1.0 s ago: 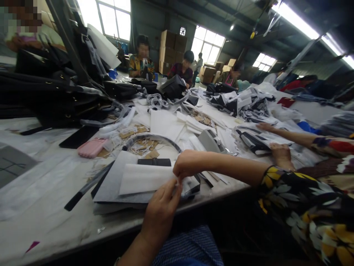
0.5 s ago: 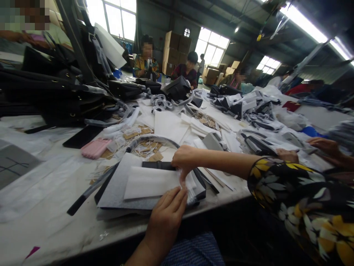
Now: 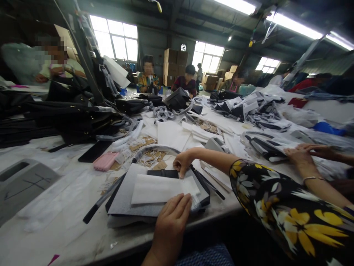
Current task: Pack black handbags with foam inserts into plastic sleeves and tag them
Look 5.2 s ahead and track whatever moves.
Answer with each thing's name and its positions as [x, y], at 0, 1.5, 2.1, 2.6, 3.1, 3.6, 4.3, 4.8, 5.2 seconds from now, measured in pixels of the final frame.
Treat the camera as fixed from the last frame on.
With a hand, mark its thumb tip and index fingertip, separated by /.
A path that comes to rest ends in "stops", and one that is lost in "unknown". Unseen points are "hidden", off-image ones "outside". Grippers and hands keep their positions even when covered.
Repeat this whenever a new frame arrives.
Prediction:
black handbag with white foam wrapping: [158, 191] [158, 191] [158, 188] [148, 178] [146, 167] [153, 169] [154, 170] [157, 171] [154, 168]
white tissue paper strip: hidden hidden hidden [203, 168] [204, 204] [199, 202] [205, 210] [207, 211] [207, 211]
white tissue paper strip: hidden hidden hidden hidden hidden hidden hidden [211, 202] outside
left hand: [186, 211]/[193, 199] [143, 211]/[155, 193] [143, 222]/[149, 193] [132, 204]/[132, 186] [130, 199]/[123, 178] [134, 200]/[131, 182] [134, 200]/[132, 182] [136, 200]/[135, 182] [134, 199]/[129, 180]
right hand: [181, 182]/[180, 172] [187, 206]/[180, 193] [168, 230]/[170, 228] [186, 190]/[182, 181] [200, 227]/[203, 232] [192, 166]/[189, 162] [187, 173]/[186, 163] [192, 157]/[191, 162] [169, 188]/[164, 182]

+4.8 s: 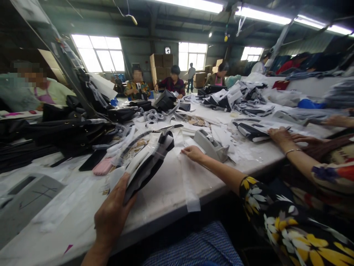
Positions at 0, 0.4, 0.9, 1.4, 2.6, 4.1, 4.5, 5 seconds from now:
black handbag with white foam wrapping: [145, 164] [143, 161] [149, 159] [175, 187] [172, 183] stops
white tissue paper strip: [187, 177] [173, 207] [156, 233] [156, 233] [149, 158] [137, 187] [149, 189] [143, 194]
left hand: [132, 191]/[127, 175] [130, 191]/[122, 174] [135, 187]/[135, 173] [157, 214]/[168, 204] [160, 210]/[171, 198] [156, 212]/[156, 199] [154, 212]/[160, 200] [155, 210]/[160, 198]
right hand: [181, 150]/[181, 155] [160, 178]/[157, 175] [156, 190]/[152, 174] [180, 231]/[175, 228] [149, 147]/[148, 148] [160, 214]/[152, 217] [158, 177]/[158, 175] [154, 184]/[148, 179]

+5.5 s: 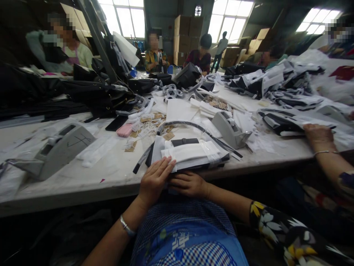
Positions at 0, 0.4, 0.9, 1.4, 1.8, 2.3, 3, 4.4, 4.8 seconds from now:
white tissue paper strip: [173, 159] [173, 202] [173, 169] [172, 158] [170, 153] stops
left hand: [168, 172]/[175, 162] [167, 171]/[175, 162] [169, 174]/[173, 167] [166, 173]/[170, 167] [166, 170]/[175, 156] [163, 171]/[175, 150] [164, 171]/[173, 151] stops
right hand: [176, 188]/[171, 188] [173, 205]/[168, 204] [175, 165]/[166, 165] [167, 156]/[170, 154] [168, 149]/[169, 140] [196, 129]/[196, 127] [236, 113]/[236, 111] [266, 141]/[263, 142] [210, 153]/[207, 153]

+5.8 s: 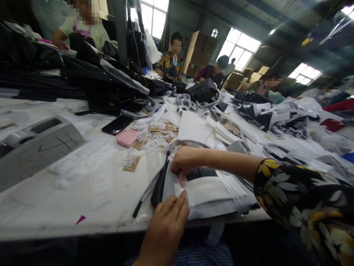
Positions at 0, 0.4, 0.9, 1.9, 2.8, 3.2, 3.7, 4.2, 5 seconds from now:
black handbag with white foam wrapping: [204, 192] [204, 192] [204, 192] [201, 195] [201, 168] [210, 178] [211, 163] [212, 148] [222, 194]
white tissue paper strip: [180, 192] [180, 192] [180, 192] [182, 189] [178, 173] [184, 180] hidden hidden hidden
coiled strap in white wrapping: hidden hidden hidden hidden hidden [232, 85] [192, 100] [251, 59] hidden
left hand: [180, 212]/[189, 200] [176, 214]/[188, 200] [176, 218]/[188, 205] [176, 221]/[190, 208] [175, 161]/[153, 138] [139, 147]/[145, 118] unknown
right hand: [179, 183]/[181, 173] [179, 182]/[180, 168] [177, 167]/[177, 165] [179, 177]/[174, 164] [245, 155]/[240, 142] [221, 150]/[212, 140] [181, 108]/[182, 107] [230, 72]/[226, 74] [258, 119]/[226, 120]

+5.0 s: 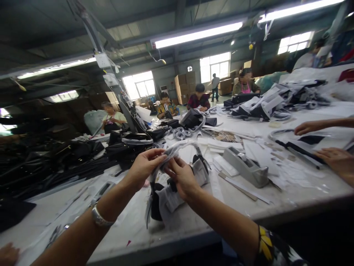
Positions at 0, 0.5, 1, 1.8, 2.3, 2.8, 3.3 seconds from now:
black handbag with white foam wrapping: [177, 192] [179, 195] [183, 194] [185, 202] [184, 208] [180, 208] [178, 204]
coiled strap in white wrapping: [168, 159] [173, 162] [175, 157] [177, 163] [184, 161] [181, 163] [164, 179]
brown cardboard strip: [243, 186] [243, 186] [232, 182] [235, 177] [183, 173] [167, 169] [172, 157]
left hand: [170, 155]/[167, 151] [166, 157]/[168, 159] [172, 154]/[169, 153] [174, 162]/[171, 164] [179, 164]/[177, 166] [178, 167]/[178, 165] [177, 172]/[153, 153]
right hand: [169, 157]/[169, 157] [181, 165]/[179, 164] [245, 190]/[246, 193] [244, 182]/[243, 185] [192, 175]/[190, 180] [179, 162]/[179, 174] [183, 166]/[180, 172]

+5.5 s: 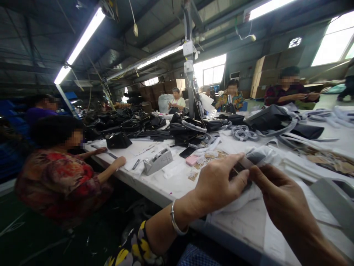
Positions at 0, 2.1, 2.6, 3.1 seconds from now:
black handbag with white foam wrapping: [241, 194] hidden [233, 195] [225, 192]
coiled strap in white wrapping: [257, 158] hidden [250, 159] [247, 163]
right hand: [251, 169]/[248, 167] outside [260, 175]/[255, 179] [246, 171]/[248, 181]

